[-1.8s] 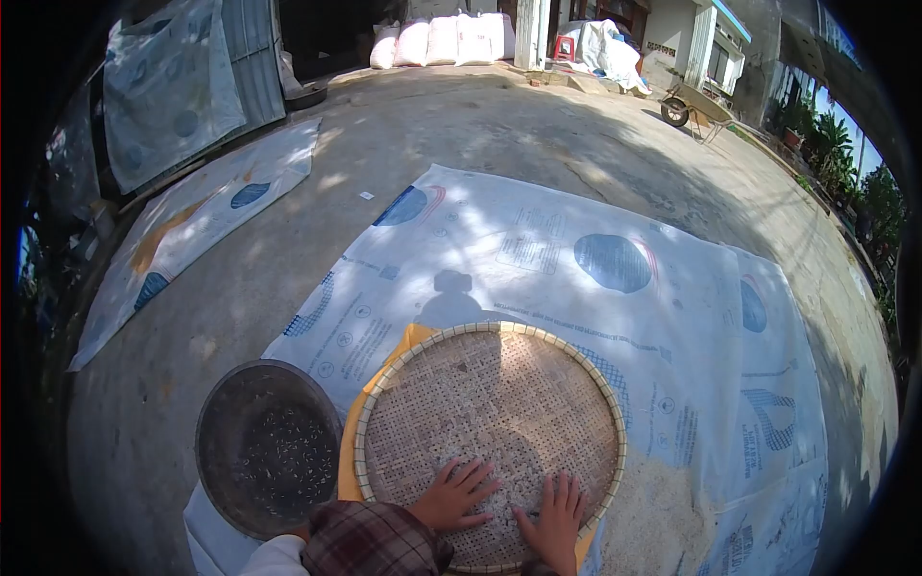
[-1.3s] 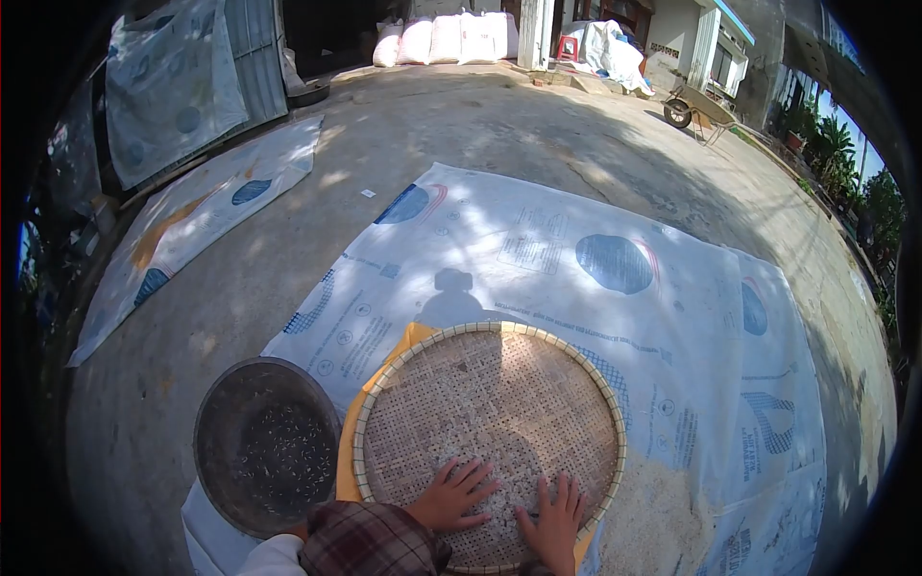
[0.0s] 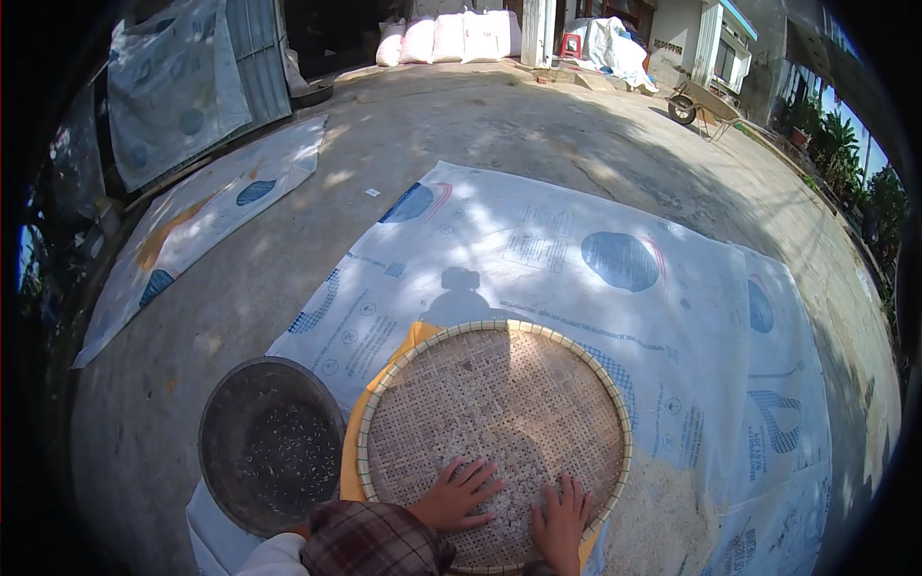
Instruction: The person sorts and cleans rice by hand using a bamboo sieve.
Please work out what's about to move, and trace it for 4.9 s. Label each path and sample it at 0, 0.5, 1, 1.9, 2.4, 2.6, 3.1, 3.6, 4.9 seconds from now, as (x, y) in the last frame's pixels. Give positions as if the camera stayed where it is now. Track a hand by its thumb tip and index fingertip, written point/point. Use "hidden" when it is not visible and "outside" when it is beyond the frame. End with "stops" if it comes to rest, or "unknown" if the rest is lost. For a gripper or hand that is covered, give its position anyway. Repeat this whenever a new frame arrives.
right hand: (532, 510)/(545, 489) (530, 513)/(546, 488) (529, 511)/(544, 493) (527, 510)/(543, 490) (528, 510)/(544, 492) (529, 508)/(544, 492) (527, 505)/(544, 496) (528, 503)/(549, 472) (535, 499)/(564, 470)

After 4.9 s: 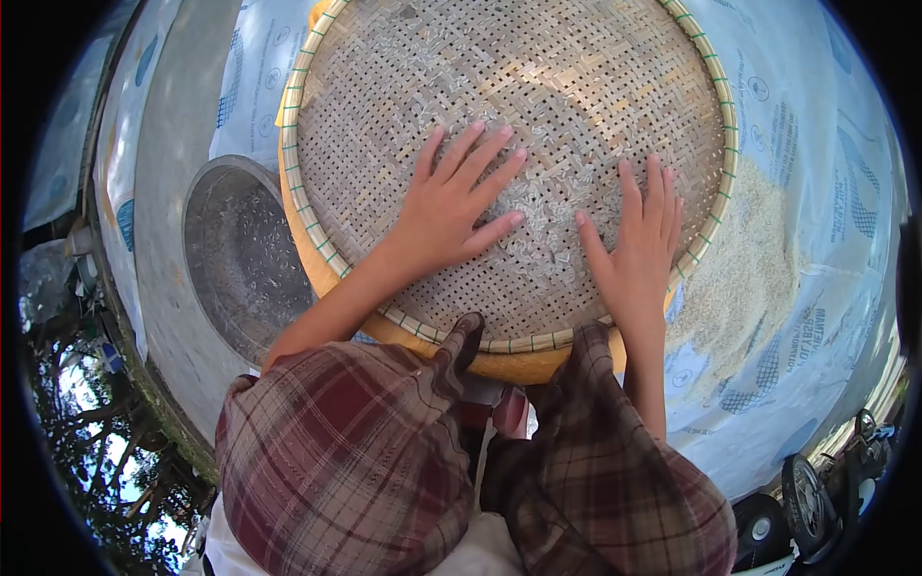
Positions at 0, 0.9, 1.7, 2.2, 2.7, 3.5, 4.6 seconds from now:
left hand: (509, 210)/(522, 157) (453, 179)/(439, 134) (487, 190)/(491, 181) (492, 184)/(489, 176) (432, 160)/(435, 152) (447, 198)/(447, 191) (422, 202)/(428, 184)

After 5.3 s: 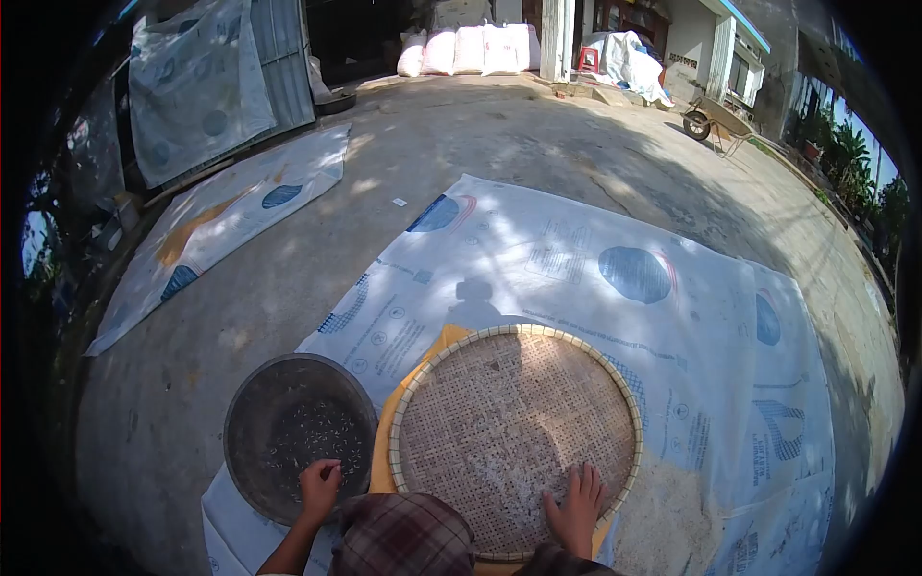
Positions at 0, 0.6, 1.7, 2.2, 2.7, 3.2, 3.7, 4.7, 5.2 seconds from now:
left hand: (339, 470)/(339, 466) (332, 477)/(332, 471) (489, 474)/(495, 448) (489, 472)/(496, 448) unknown
right hand: (545, 495)/(577, 471) (549, 492)/(577, 466) (563, 488)/(571, 469) (609, 488)/(596, 483) (559, 511)/(575, 498) (556, 507)/(561, 499) (564, 501)/(567, 496) (600, 417)/(609, 403) (602, 420)/(613, 402)

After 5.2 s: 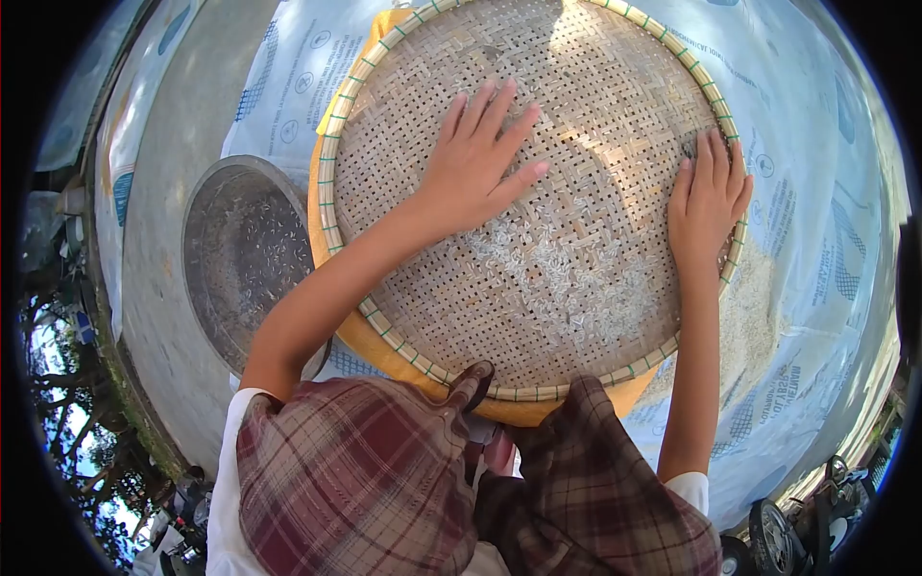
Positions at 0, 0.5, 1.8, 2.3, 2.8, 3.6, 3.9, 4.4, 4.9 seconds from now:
left hand: (543, 179)/(541, 119) (519, 126)/(520, 68) (498, 105)/(492, 98) (256, 262)/(253, 251) (518, 270)/(526, 261) (515, 271)/(529, 260) (519, 273)/(526, 263) (491, 252)/(489, 245) (505, 257)/(507, 250)
right hand: (687, 161)/(705, 133) (681, 167)/(697, 137) (611, 235)/(636, 185) (585, 254)/(603, 205) (558, 311)/(569, 257) (532, 318)/(541, 259) (542, 314)/(554, 262) (545, 319)/(570, 258) unknown

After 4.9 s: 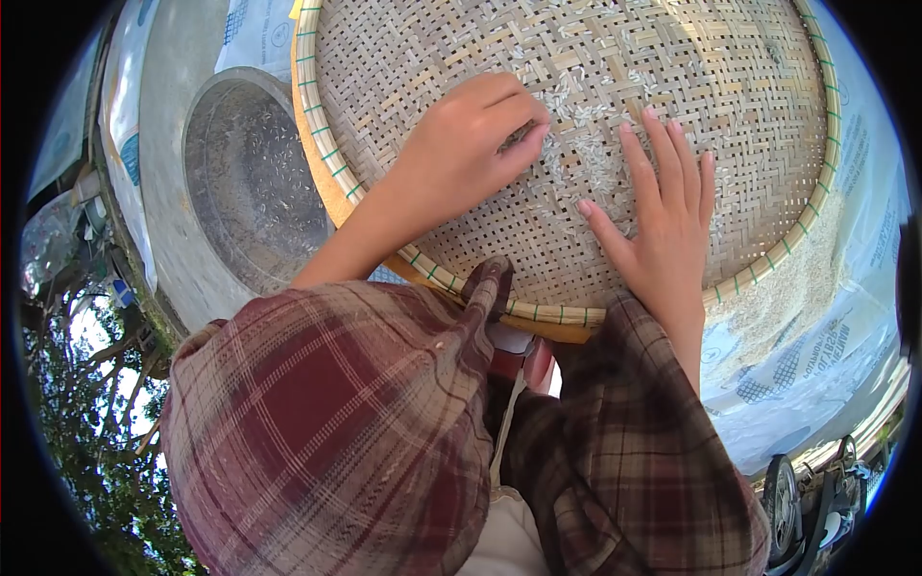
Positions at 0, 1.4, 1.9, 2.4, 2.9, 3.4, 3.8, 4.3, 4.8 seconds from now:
round woven bamboo sieve: (568, 89) (568, 89) (568, 89) (574, 92) (575, 99) (567, 131) (543, 139) (536, 111) (523, 118)
left hand: (537, 126)/(539, 117) (250, 164)/(250, 156) (468, 66)/(451, 16) (330, 88)/(305, 84) (314, 85)/(291, 67) (295, 139)/(272, 113) (279, 126)/(255, 101) (310, 116)/(264, 93) (551, 102)/(552, 90)

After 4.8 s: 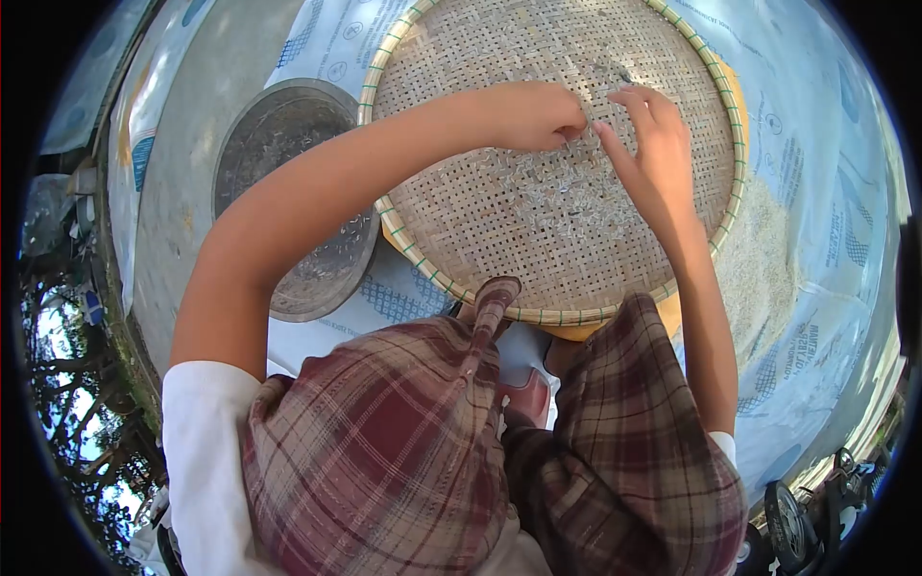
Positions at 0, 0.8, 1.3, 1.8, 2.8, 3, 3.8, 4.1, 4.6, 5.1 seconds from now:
left hand: (569, 136)/(569, 129) (522, 166)/(528, 158) (539, 149)/(539, 138) (566, 139)/(572, 134) (525, 169)/(533, 161) (517, 176)/(525, 168) (308, 154)/(311, 148) (318, 199)/(313, 189) (459, 134)/(463, 110) (482, 169)/(488, 129)
right hand: (604, 129)/(617, 99) (590, 146)/(600, 119) (595, 145)/(605, 119) (595, 146)/(604, 121) (592, 145)/(603, 123) (592, 144)/(603, 122) (589, 155)/(601, 128) (574, 200)/(588, 158) (591, 220)/(601, 190) (618, 213)/(641, 180)

